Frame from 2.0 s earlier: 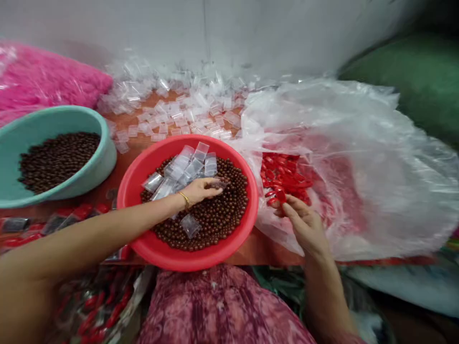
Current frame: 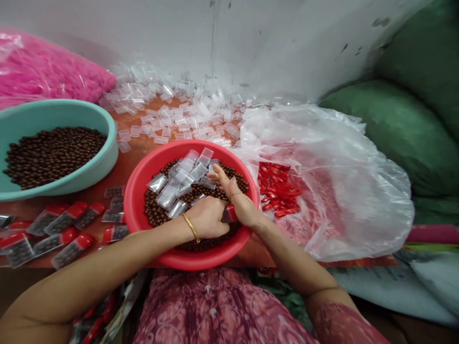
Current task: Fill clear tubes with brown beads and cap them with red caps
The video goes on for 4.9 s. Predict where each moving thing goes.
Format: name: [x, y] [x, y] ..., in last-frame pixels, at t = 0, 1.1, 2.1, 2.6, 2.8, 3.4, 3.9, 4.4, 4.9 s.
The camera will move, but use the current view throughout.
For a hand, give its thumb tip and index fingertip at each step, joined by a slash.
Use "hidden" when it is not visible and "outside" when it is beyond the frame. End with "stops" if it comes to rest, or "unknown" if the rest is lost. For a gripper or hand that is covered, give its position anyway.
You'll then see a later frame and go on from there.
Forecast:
clear plastic tube: [213, 168] [213, 168] [213, 168] [215, 187] [217, 189] [216, 189] [219, 194] [215, 197] [218, 215]
red cap: hidden hidden [251, 189] [254, 187] [248, 187] [237, 184] [228, 187] [223, 193] [225, 213]
left hand: [223, 224]/[222, 220] [139, 215]/[147, 208] [216, 202]/[214, 203] [223, 198]/[222, 189] [229, 200]/[224, 194] [230, 200]/[223, 194] [224, 203]/[225, 197] [228, 207]/[220, 204] [222, 223]/[221, 217]
right hand: [231, 177]/[208, 165] [266, 185]/[262, 183] [250, 197]/[249, 192] [249, 196]/[247, 190] [246, 194]/[241, 186] [234, 189]/[232, 185] [233, 192]/[223, 181] [226, 201]/[218, 194] [218, 179]/[199, 170]

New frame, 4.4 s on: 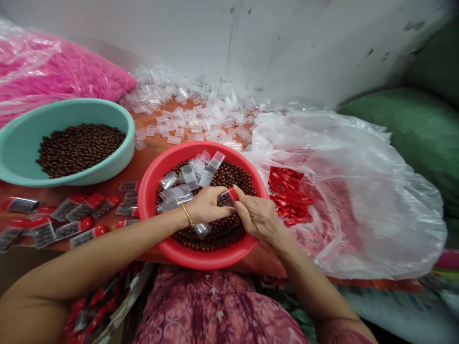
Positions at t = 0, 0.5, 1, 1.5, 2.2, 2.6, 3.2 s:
clear plastic tube: [225, 199] [227, 216] hidden hidden hidden hidden hidden
red cap: [233, 195] [234, 215] hidden hidden hidden hidden hidden
clear plastic tube: [202, 229] [202, 229] [202, 229] [202, 229] [213, 217] [218, 211] [228, 198]
red cap: hidden hidden hidden hidden [264, 196] [266, 192] [257, 190]
left hand: [238, 209]/[229, 206] [231, 225]/[230, 219] unknown
right hand: [236, 203]/[228, 195] [230, 181]/[211, 171] [281, 180]/[269, 175] [274, 191]/[275, 191] [266, 190]/[255, 190] [269, 189]/[256, 188] [261, 183]/[245, 186]

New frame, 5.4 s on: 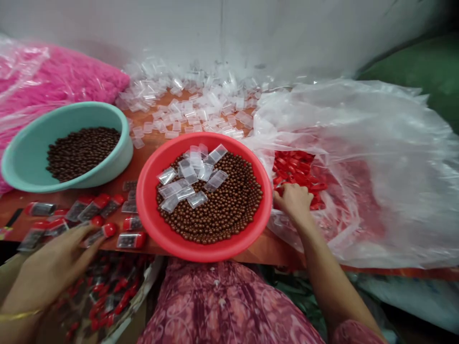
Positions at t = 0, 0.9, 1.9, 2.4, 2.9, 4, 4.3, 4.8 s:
clear plastic tube: [197, 199] hidden [227, 192] [223, 192] [231, 201] [88, 271] hidden hidden
red cap: hidden [300, 183] [234, 177] [230, 185] [239, 198] [102, 261] hidden hidden
red cap: hidden hidden hidden hidden hidden hidden [286, 187] [246, 190]
left hand: [104, 229]/[111, 223] [221, 200]/[221, 201] [237, 204]/[235, 189] [229, 199]/[225, 197] [232, 210]/[228, 207] [95, 258]/[102, 256] [146, 206]/[157, 201] [195, 207]/[187, 201]
right hand: [275, 190]/[281, 191] [292, 183]/[293, 175] [243, 182]/[230, 169] [235, 194]/[222, 176] [238, 164]/[221, 174] [280, 194]/[279, 194] [294, 180]/[304, 177] [258, 195]/[255, 191]

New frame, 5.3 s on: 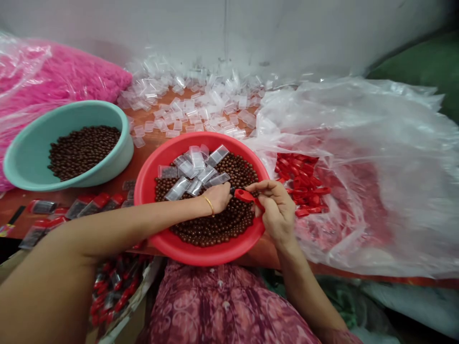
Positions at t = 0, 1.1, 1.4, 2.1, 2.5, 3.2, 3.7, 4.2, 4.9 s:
clear plastic tube: hidden [227, 189] [228, 189] [224, 189] [224, 194] [227, 212] [179, 200] hidden hidden
red cap: [244, 196] [236, 177] [234, 179] [230, 182] [228, 188] [230, 210] [187, 192] hidden hidden
left hand: [230, 195]/[228, 194] [238, 203]/[232, 196] [236, 203]/[233, 193] [238, 201]/[234, 191] [229, 204]/[232, 199] [225, 217]/[225, 208] [210, 204]/[200, 203] unknown
right hand: [259, 197]/[254, 189] [244, 191]/[232, 170] [242, 188]/[233, 173] [232, 190]/[222, 175] [229, 195]/[217, 182] [222, 169]/[206, 157] [284, 162]/[261, 155] [277, 183]/[275, 179] [281, 175]/[282, 162]

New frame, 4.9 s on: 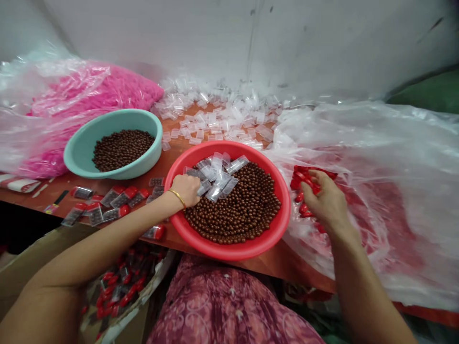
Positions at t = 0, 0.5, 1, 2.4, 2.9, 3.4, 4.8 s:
red cap: hidden hidden hidden [310, 194] [299, 182] [249, 170] [252, 216]
left hand: [201, 195]/[194, 188] [211, 188]/[207, 186] [212, 186]/[209, 177] [253, 195]/[247, 190] [254, 197]/[247, 186] [251, 188]/[248, 181] [254, 230]/[250, 226]
right hand: [299, 184]/[300, 173] [211, 196]/[213, 193] [233, 195]/[229, 191] [305, 195]/[309, 195] [289, 185]/[287, 177] [254, 173]/[245, 165] unknown

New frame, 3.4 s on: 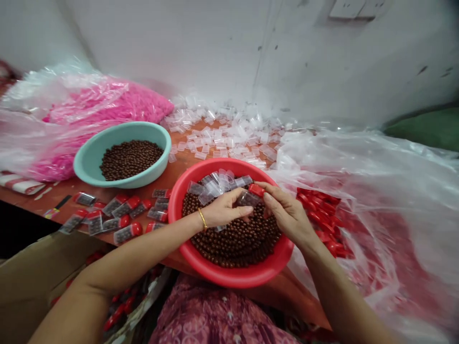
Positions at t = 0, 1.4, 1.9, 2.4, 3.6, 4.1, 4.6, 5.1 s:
red cap: [257, 191] [257, 239] hidden hidden hidden hidden hidden hidden
clear plastic tube: hidden hidden [219, 214] [219, 214] [245, 200] [236, 197] [239, 197] [241, 198]
red cap: hidden hidden hidden hidden [309, 213] [296, 202] [312, 292] [303, 271]
left hand: [259, 210]/[255, 202] [258, 254]/[254, 249] unknown

